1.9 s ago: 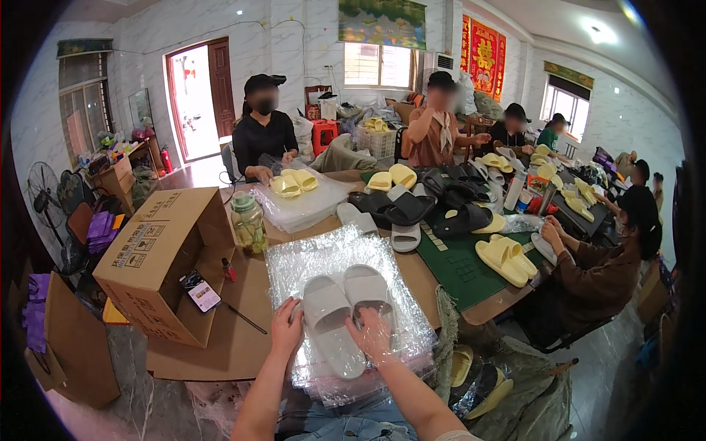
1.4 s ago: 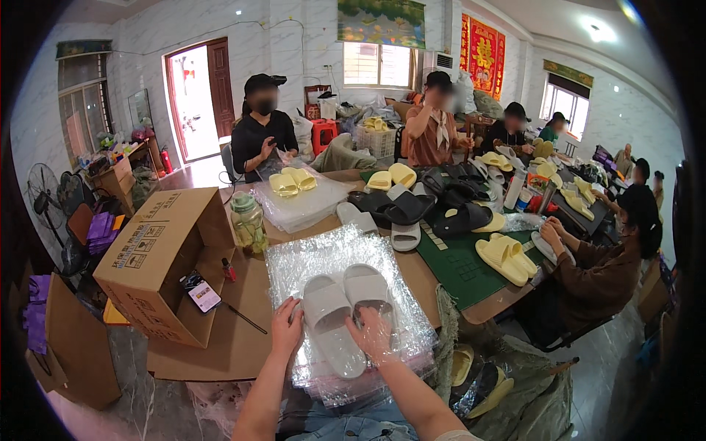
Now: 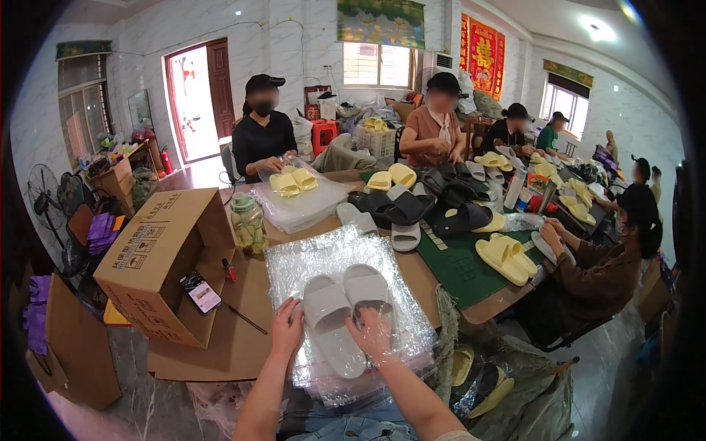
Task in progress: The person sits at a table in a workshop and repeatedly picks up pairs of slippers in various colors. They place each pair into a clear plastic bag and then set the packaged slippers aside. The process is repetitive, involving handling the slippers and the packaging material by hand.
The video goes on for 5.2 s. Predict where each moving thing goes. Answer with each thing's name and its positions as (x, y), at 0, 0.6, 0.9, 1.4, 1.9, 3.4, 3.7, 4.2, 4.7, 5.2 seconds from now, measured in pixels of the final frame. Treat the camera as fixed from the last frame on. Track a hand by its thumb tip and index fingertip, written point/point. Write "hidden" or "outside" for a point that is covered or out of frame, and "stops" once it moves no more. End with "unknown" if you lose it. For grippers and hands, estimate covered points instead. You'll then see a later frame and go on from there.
pair of grey slippers: (349, 316) (349, 317) (349, 316) (349, 317) (348, 317) (355, 316) (353, 320) (350, 323) (354, 327) (450, 387)
clear plastic bag: (346, 311) (346, 311) (346, 311) (346, 311) (347, 311) (351, 311) (350, 317) (348, 318) (352, 329) (450, 390)
right hand: (348, 320)/(358, 312) (348, 320)/(358, 312) (348, 320)/(358, 312) (348, 320)/(358, 313) (349, 320)/(358, 313) (354, 325)/(361, 314) (360, 353)/(364, 332) (358, 317)/(373, 312) (357, 323)/(367, 323) (483, 382)/(487, 375)

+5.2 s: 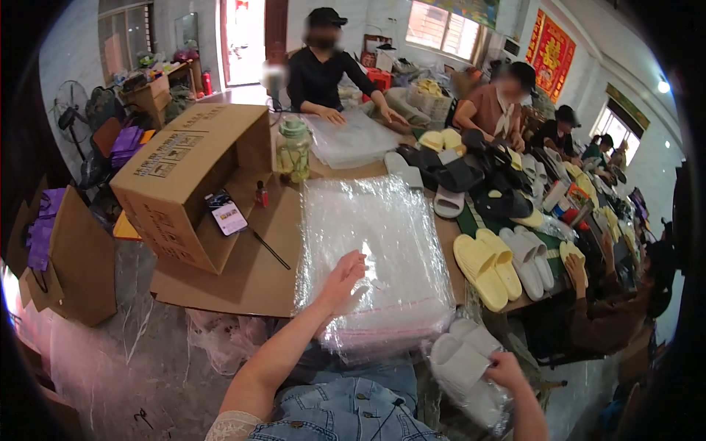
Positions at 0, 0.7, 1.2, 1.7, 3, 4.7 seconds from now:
pair of grey slippers: (469, 369) (494, 373) stops
pair of yellow slippers: (487, 268) (487, 268) (475, 268) (476, 296) (390, 295) (379, 262)
clear plastic bag: (469, 372) (494, 375) stops
left hand: (361, 271)/(361, 254) (361, 281)/(363, 266) (349, 328)/(354, 285) (373, 306)/(370, 269) (391, 310)/(402, 291) (333, 258)/(338, 245)
right hand: (481, 372)/(486, 366) (502, 308)/(506, 304) (474, 263)/(482, 268) (477, 295)/(484, 300) (391, 296)/(395, 295) (376, 272)/(386, 260)

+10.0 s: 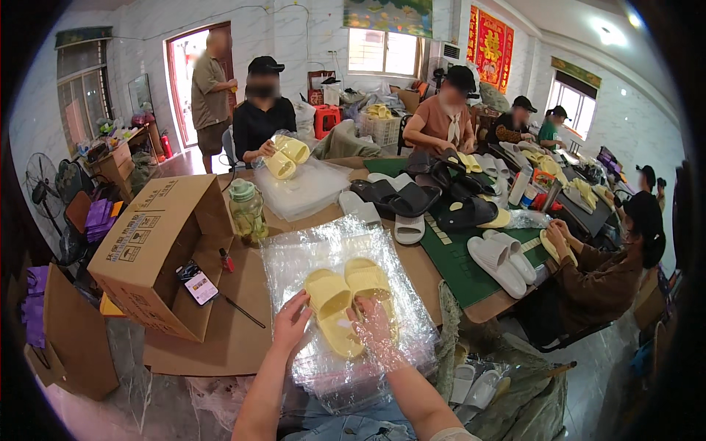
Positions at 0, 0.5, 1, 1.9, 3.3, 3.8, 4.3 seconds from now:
pair of yellow slippers: (350, 305) (348, 307) (350, 307) (351, 310) (507, 333) (485, 391) hidden
clear plastic bag: (346, 302) (346, 301) (344, 297) (348, 301) (507, 335) (482, 393) hidden
left hand: (310, 312)/(307, 296) (309, 320)/(306, 301) stops
right hand: (348, 313)/(358, 299) (348, 316)/(356, 305) (350, 321)/(358, 308) (412, 382)/(397, 383) (507, 346)/(511, 343) (485, 391)/(490, 395) (431, 366)/(433, 366)

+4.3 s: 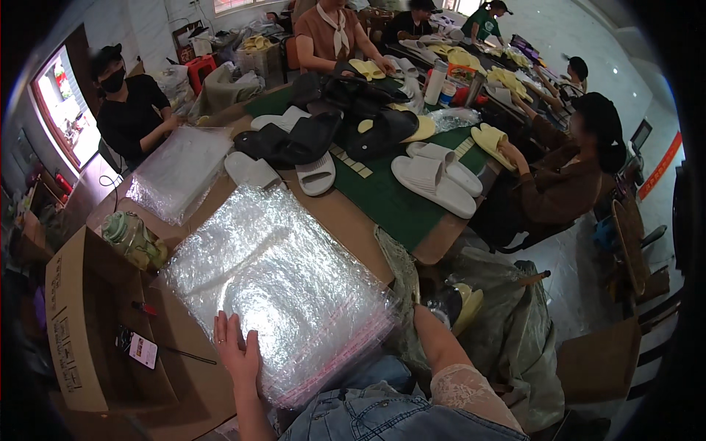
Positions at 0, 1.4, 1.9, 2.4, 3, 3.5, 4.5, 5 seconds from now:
pair of grey slippers: (437, 178) (406, 240) (381, 292) (339, 335) (278, 319) (257, 295) (265, 297) (262, 299)
clear plastic bag: (281, 292) (281, 292) (267, 285) (256, 290) (263, 295) (266, 285) (274, 280) (274, 281)
left hand: (252, 335)/(236, 318) (299, 349)/(281, 324) (278, 315)/(273, 306) (283, 312)/(283, 304) (325, 342)/(329, 325) (296, 361)/(290, 337) (255, 317)/(230, 290) (254, 316)/(230, 289)
right hand: (397, 297)/(399, 295) (415, 239)/(423, 233) (400, 288)/(397, 264) (362, 327)/(361, 314) (303, 317)/(306, 307) (268, 296)/(277, 279) (276, 301)/(284, 283) (275, 301)/(284, 284)

